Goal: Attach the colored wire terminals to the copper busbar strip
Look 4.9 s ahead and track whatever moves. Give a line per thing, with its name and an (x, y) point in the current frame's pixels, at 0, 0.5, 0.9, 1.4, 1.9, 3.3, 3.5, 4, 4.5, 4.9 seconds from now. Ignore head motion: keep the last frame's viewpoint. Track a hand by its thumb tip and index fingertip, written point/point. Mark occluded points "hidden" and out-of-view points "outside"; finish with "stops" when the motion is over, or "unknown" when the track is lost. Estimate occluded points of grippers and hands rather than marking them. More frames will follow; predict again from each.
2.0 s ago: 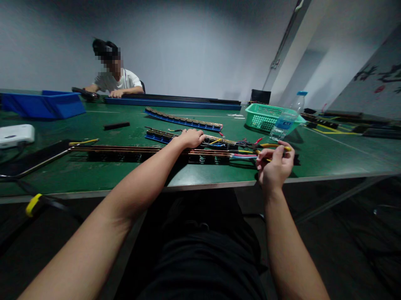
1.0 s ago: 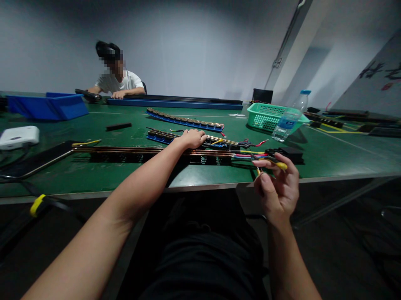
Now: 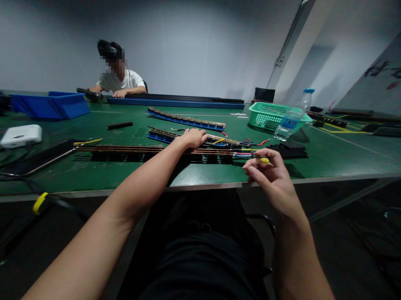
yellow-handled pliers: (260, 160) (263, 169) (256, 168) (236, 161) (227, 151) (232, 150) (232, 150) (218, 155) (239, 149) (280, 148)
right hand: (249, 169)/(255, 156) (270, 149)/(268, 159) (241, 165)/(247, 157) (229, 164)/(227, 149) (229, 142)/(222, 139) (252, 140)/(238, 135) (248, 140)/(237, 135) (211, 158)/(208, 151) (226, 154)/(237, 135) (287, 143)/(289, 134)

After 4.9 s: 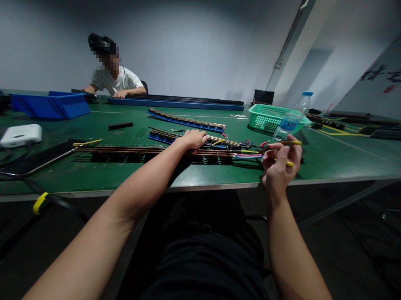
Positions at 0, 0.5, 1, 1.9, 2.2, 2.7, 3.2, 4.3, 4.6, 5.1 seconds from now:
yellow-handled pliers: (279, 150) (278, 147) (256, 155) (270, 172) (259, 167) (244, 168) (255, 169) (231, 152) (223, 152) (230, 148)
right hand: (287, 145)/(288, 136) (281, 144)/(283, 132) (248, 151)/(249, 145) (277, 183)/(279, 157) (246, 170)/(252, 153) (239, 182)/(228, 166) (259, 153)/(259, 163) (253, 140)/(228, 139) (228, 146)/(217, 142) (226, 156)/(227, 141)

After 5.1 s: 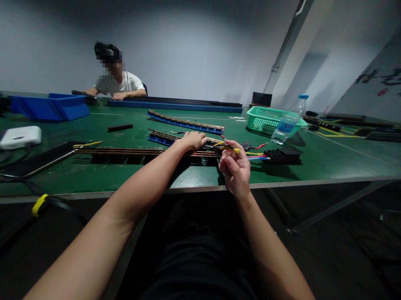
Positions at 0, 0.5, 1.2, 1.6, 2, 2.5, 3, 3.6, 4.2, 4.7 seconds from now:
yellow-handled pliers: (228, 149) (230, 147) (214, 157) (260, 151) (273, 155) (253, 154) (247, 155) (269, 176) (245, 169) (230, 168)
right hand: (224, 157)/(225, 143) (231, 147)/(230, 140) (206, 157)/(204, 150) (262, 153)/(267, 140) (294, 159)/(285, 146) (247, 153)/(247, 146) (235, 158)/(241, 144) (248, 178)/(281, 160) (232, 175)/(243, 152) (229, 181)/(217, 164)

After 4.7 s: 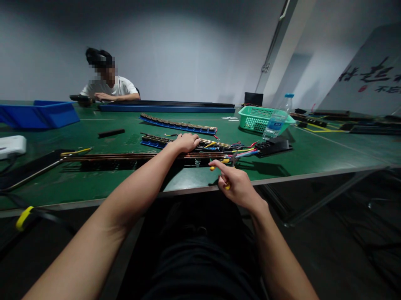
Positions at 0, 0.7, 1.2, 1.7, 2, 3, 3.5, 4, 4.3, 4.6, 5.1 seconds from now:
yellow-handled pliers: (223, 167) (226, 170) (231, 170) (230, 171) (227, 150) (216, 150) (241, 151) (260, 154) (259, 153) (254, 150) (223, 147)
left hand: (200, 139)/(198, 141) (200, 139)/(198, 142) (200, 140)/(198, 142) (200, 140)/(198, 141) (200, 140)/(198, 141) (200, 140)/(198, 141) (200, 139)/(198, 141) (200, 139)/(198, 142) (199, 139)/(197, 140) (195, 138)/(194, 139) (191, 139)/(189, 139)
right hand: (222, 181)/(210, 164) (224, 151)/(228, 162) (235, 153)/(234, 160) (226, 175)/(217, 157) (247, 140)/(221, 139) (206, 156)/(209, 142) (231, 157)/(240, 141) (278, 151)/(269, 141) (274, 151)/(267, 142) (265, 142)/(259, 139) (219, 148)/(219, 143)

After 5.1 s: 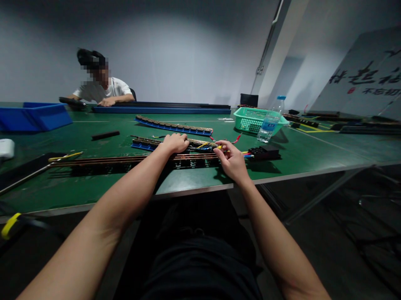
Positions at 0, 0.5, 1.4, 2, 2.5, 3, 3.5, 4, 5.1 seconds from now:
yellow-handled pliers: (219, 148) (217, 147) (229, 145) (242, 160) (219, 167) (229, 169) (222, 181) (214, 138) (210, 145)
right hand: (215, 149)/(215, 144) (216, 147)/(217, 141) (229, 142)/(227, 139) (245, 162)/(242, 154) (208, 180)/(203, 170) (241, 158)/(239, 169) (217, 192)/(221, 180) (218, 135)/(217, 126) (204, 148)/(204, 139)

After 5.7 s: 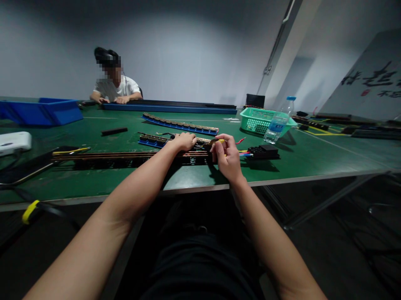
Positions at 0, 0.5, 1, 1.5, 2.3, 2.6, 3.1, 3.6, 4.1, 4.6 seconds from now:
yellow-handled pliers: (217, 143) (254, 142) (227, 149) (246, 143) (235, 168) (224, 164) (235, 165) (230, 166) (227, 166) (233, 167)
right hand: (216, 144)/(215, 139) (254, 139)/(259, 132) (224, 152)/(222, 149) (236, 145)/(249, 133) (224, 173)/(231, 156) (220, 178)/(208, 170) (222, 174)/(235, 160) (218, 177)/(235, 156) (224, 158)/(225, 154) (245, 154)/(232, 154)

